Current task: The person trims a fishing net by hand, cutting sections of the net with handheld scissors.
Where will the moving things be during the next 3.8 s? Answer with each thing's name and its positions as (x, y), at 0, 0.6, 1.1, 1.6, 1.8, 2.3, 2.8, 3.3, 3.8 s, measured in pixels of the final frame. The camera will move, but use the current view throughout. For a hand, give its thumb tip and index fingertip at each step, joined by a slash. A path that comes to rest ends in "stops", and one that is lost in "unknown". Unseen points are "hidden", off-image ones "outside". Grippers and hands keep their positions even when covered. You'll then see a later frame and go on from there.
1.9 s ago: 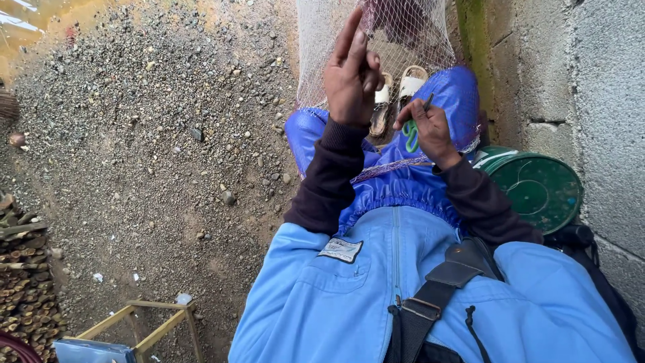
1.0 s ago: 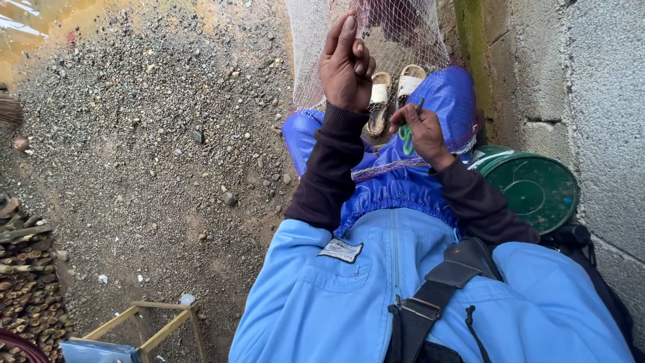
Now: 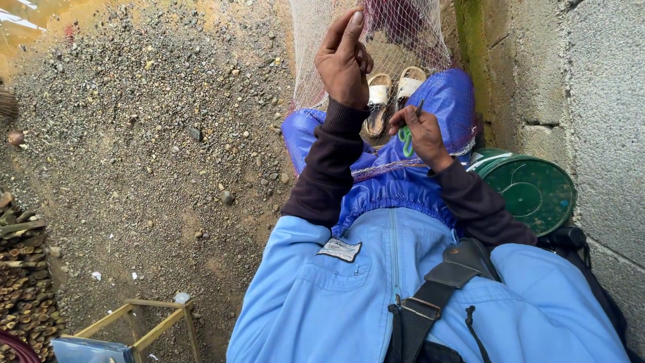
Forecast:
left hand: (358, 21)/(358, 13) (347, 21)/(347, 14) (344, 21)/(342, 13) (364, 16)/(365, 6) (355, 18)/(356, 7) (356, 26)/(356, 17) (355, 19)/(354, 9) (352, 8)/outside (350, 0)/(351, 17)

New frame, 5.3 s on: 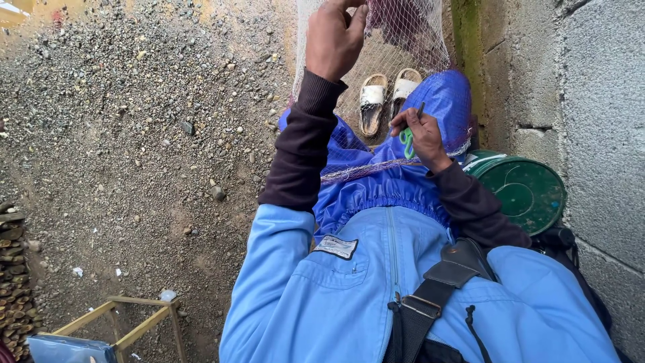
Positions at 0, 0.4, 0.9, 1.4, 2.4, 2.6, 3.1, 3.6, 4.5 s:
green-handled scissors: (411, 131) (411, 131) (411, 131) (412, 132) (411, 134) (412, 133) (406, 136) (395, 135) (381, 122)
left hand: (365, 8)/(368, 1) (363, 9)/(368, 2) (365, 5)/(368, 0) (371, 7)/(372, 3) (359, 42)/(361, 30) (377, 102)/(381, 95) (405, 150)/(402, 129) (402, 155)/(404, 136) (390, 139)/(395, 123)
right hand: (409, 109)/(392, 124) (408, 109)/(392, 124) (408, 110)/(392, 124) (409, 110)/(392, 124) (408, 112)/(392, 125) (412, 107)/(394, 123) (413, 106)/(386, 119) (402, 107)/(376, 115) (409, 111)/(394, 117)

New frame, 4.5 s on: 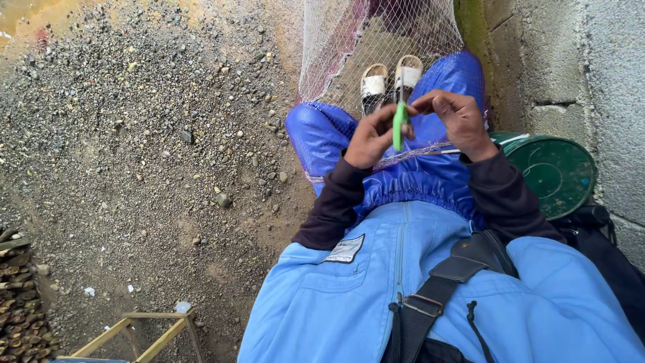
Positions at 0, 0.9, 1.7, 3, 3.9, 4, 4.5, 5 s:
green-handled scissors: (400, 113) (397, 62) (395, 64) (365, 69) (367, 86) (366, 86) (376, 95) (368, 89)
left hand: (411, 130)/(415, 112) (394, 76)/(419, 61) (394, 79)/(418, 66) (374, 88)/(379, 68) (367, 101)/(383, 81) (367, 101)/(383, 82) (375, 109)/(390, 93) (378, 103)/(382, 85)
right hand: (430, 98)/(413, 106) (407, 100)/(405, 90) (400, 112)/(407, 119) (390, 114)/(392, 88) (394, 112)/(394, 88) (394, 111)/(394, 87) (397, 112)/(396, 96) (398, 113)/(394, 105)

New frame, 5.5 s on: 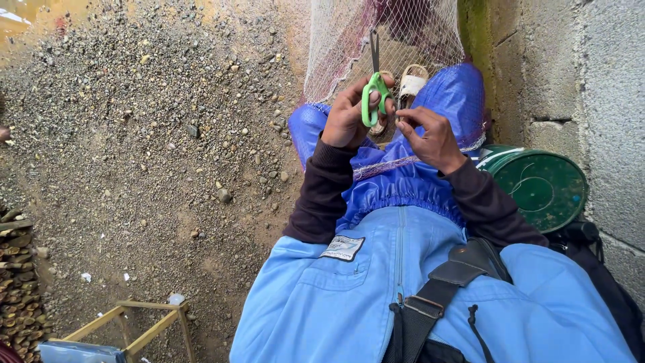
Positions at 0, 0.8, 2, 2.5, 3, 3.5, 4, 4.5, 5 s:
green-handled scissors: (376, 81) (374, 80) (365, 99) (388, 122) (386, 122) (381, 122) stops
white and maroon fishing net: (385, 46) (386, 41) (387, 36) (367, 42) (362, 43) (364, 41) (365, 39) stops
left hand: (378, 96)/(391, 81) (377, 93)/(389, 81) (373, 113)/(380, 95) (394, 138)/(400, 122) (391, 139)/(398, 123) (387, 137)/(394, 123) stops
right hand: (400, 120)/(395, 112) (402, 121)/(397, 113) (407, 71)/(399, 58) (389, 10)/(384, 2) (392, 16)/(380, 2) (398, 2)/outside outside outside (401, 6)/outside

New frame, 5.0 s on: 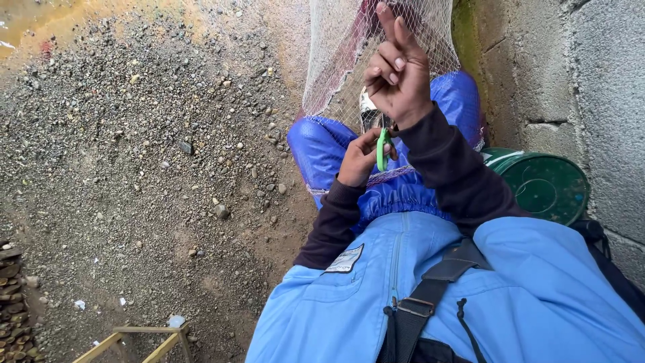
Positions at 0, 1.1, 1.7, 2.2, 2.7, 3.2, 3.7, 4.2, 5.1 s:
green-handled scissors: (383, 135) (381, 147) (384, 150) (391, 130) (400, 109) (395, 82) (380, 84) (439, 112) (443, 115)
white and maroon fishing net: (363, 54) (356, 49) (355, 50) (392, 46) (388, 50) (388, 50) (388, 50) (388, 50) (394, 49)
left hand: (391, 148)/(395, 135) (389, 146)/(391, 128) (385, 145)/(392, 133) (390, 149)/(390, 138) (367, 161)/(371, 138) (373, 142)/(388, 102) (390, 102)/(390, 76) (417, 129)/(432, 111) (376, 26)/(376, 21)
right hand: (401, 24)/(380, 9) (379, 27)/(372, 23) (373, 28)/(364, 23) (365, 45)/(364, 48) (353, 64)/(367, 23) (345, 93)/(349, 47) (368, 132)/(358, 124) (450, 78)/(419, 95) (448, 87)/(419, 99)

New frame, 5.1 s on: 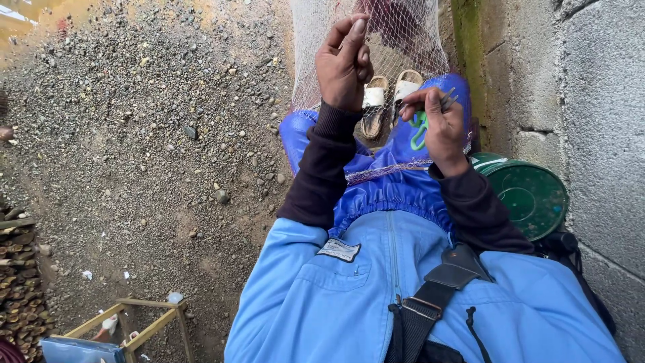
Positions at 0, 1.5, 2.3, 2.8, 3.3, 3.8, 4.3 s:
green-handled scissors: (427, 119) hidden (434, 19) (435, 21) stops
white and maroon fishing net: (377, 50) (365, 37) (376, 38) (375, 39) (375, 43) stops
left hand: (363, 25)/(364, 20) (355, 7)/outside (360, 12)/(360, 5) (362, 13)/(364, 6) (361, 24)/(364, 21) (363, 18)/(368, 16) (359, 16)/(363, 12)
right hand: (432, 91)/(406, 101) (376, 9)/(391, 21) (392, 15)/(405, 21) (395, 15)/(406, 21) stops

